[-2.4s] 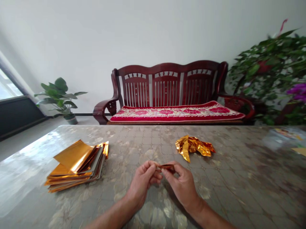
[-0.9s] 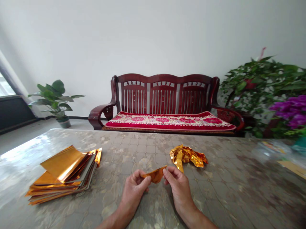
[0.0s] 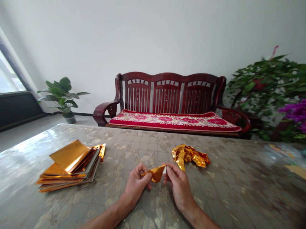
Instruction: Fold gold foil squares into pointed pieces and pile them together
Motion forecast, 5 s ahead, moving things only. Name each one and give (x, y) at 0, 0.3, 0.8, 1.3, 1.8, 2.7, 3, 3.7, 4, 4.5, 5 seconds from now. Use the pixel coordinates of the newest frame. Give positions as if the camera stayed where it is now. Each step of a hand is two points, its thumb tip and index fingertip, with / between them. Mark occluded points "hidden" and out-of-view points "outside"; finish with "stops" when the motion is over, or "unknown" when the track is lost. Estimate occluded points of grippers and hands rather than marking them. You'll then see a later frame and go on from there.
folded gold foil piece: (156, 173) (155, 174) (158, 177) (158, 179) (157, 181) (157, 175) (155, 176) (157, 174) stops
left hand: (154, 172)/(147, 176) (154, 173)/(147, 176) (158, 178)/(149, 181) (157, 179)/(151, 180) (155, 180)/(150, 180) (149, 174)/(152, 172) (150, 174)/(149, 179) (151, 173)/(149, 177) (153, 173)/(147, 173) (154, 174)/(147, 176) (152, 170)/(148, 174)
right hand: (167, 166)/(162, 165) (165, 167)/(161, 167) (164, 168)/(163, 170) (162, 171)/(162, 173) (161, 173)/(162, 176) (165, 170)/(167, 173) (162, 172)/(164, 175) (166, 168)/(165, 172) (163, 170)/(164, 172) (163, 173)/(165, 176) (164, 171)/(166, 175)

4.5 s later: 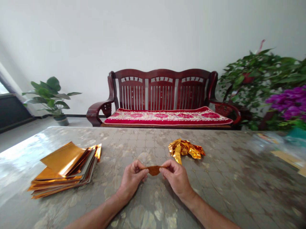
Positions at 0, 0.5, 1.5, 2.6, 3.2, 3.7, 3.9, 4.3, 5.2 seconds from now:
left hand: (151, 169)/(144, 171) (149, 165)/(145, 170) (150, 169)/(150, 171) (148, 172)/(151, 167) (146, 172)/(149, 167) (146, 171)/(149, 167) (146, 171)/(150, 167) (146, 170)/(150, 167) (147, 174)/(149, 172)
right hand: (160, 167)/(162, 170) (161, 166)/(163, 169) (163, 165)/(163, 167) (160, 166)/(161, 163) (158, 164)/(158, 162) (159, 165)/(158, 162) (159, 165)/(156, 161) (159, 164)/(156, 158) (161, 167)/(158, 166)

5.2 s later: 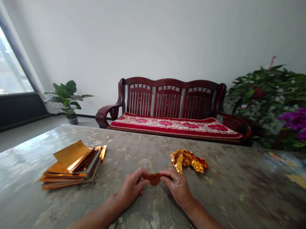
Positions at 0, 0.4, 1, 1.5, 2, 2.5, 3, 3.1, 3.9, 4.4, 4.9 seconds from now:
left hand: (147, 180)/(149, 179) (148, 180)/(149, 181) (149, 183)/(151, 185) (150, 185)/(155, 187) (149, 183)/(149, 187) (150, 185)/(151, 189) (151, 185)/(151, 190) (150, 184)/(151, 189) (148, 181)/(150, 185) (147, 178)/(151, 174) (148, 177)/(151, 175)
right hand: (161, 175)/(159, 174) (161, 180)/(159, 178) (161, 184)/(160, 186) (159, 187)/(154, 189) (161, 188)/(156, 188) (160, 188)/(155, 188) (160, 189)/(154, 190) (160, 187)/(155, 188) (163, 183)/(159, 180) (165, 181)/(158, 167) (166, 179)/(159, 166)

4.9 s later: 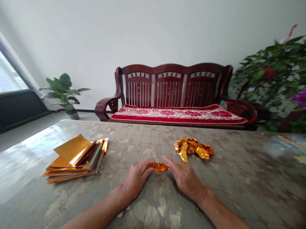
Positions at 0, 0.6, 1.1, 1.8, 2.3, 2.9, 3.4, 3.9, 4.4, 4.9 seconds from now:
left hand: (152, 168)/(156, 165) (152, 167)/(153, 172) (151, 166)/(155, 168) (151, 173)/(158, 174) (151, 171)/(156, 175) (152, 170)/(160, 169) (152, 170)/(157, 171) (156, 171)/(159, 173) (153, 169)/(156, 168) (154, 169)/(155, 159)
right hand: (171, 168)/(163, 157) (174, 168)/(162, 159) (171, 165)/(169, 167) (171, 173)/(159, 170) (173, 177)/(166, 180) (169, 173)/(160, 171) (171, 172)/(163, 166) (169, 174)/(161, 174) (169, 168)/(164, 165) (171, 167)/(165, 158)

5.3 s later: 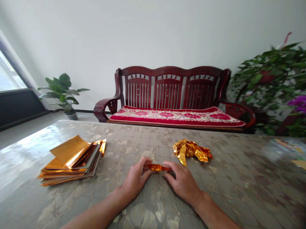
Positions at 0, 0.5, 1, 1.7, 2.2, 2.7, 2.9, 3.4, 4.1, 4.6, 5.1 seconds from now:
folded gold foil piece: (157, 168) (157, 167) (158, 167) (159, 170) (157, 172) (158, 172) stops
left hand: (150, 170)/(151, 164) (147, 168)/(152, 161) (147, 167)/(152, 164) (151, 170)/(155, 170) (151, 172)/(153, 175) (152, 173)/(155, 175) (152, 173)/(155, 175) (152, 174)/(155, 178) (153, 173)/(156, 177) (154, 174)/(157, 178) (155, 175)/(157, 178)
right hand: (167, 172)/(163, 165) (169, 169)/(165, 165) (170, 169)/(165, 162) (168, 170)/(165, 168) (165, 177)/(160, 175) (165, 177)/(161, 175) (165, 176)/(161, 174) (165, 176)/(160, 175) (165, 175)/(160, 177) (165, 177)/(160, 182) (165, 176)/(159, 181)

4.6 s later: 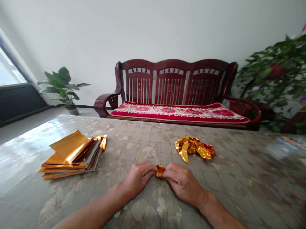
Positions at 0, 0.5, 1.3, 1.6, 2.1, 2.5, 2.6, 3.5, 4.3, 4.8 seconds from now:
right hand: (167, 174)/(161, 178) (166, 173)/(161, 177) (165, 174)/(160, 180) (166, 174)/(158, 172) (169, 174)/(159, 172) (167, 173)/(158, 172) (167, 174)/(158, 174) (166, 173)/(160, 165) (163, 174)/(161, 174) (163, 172)/(161, 173)

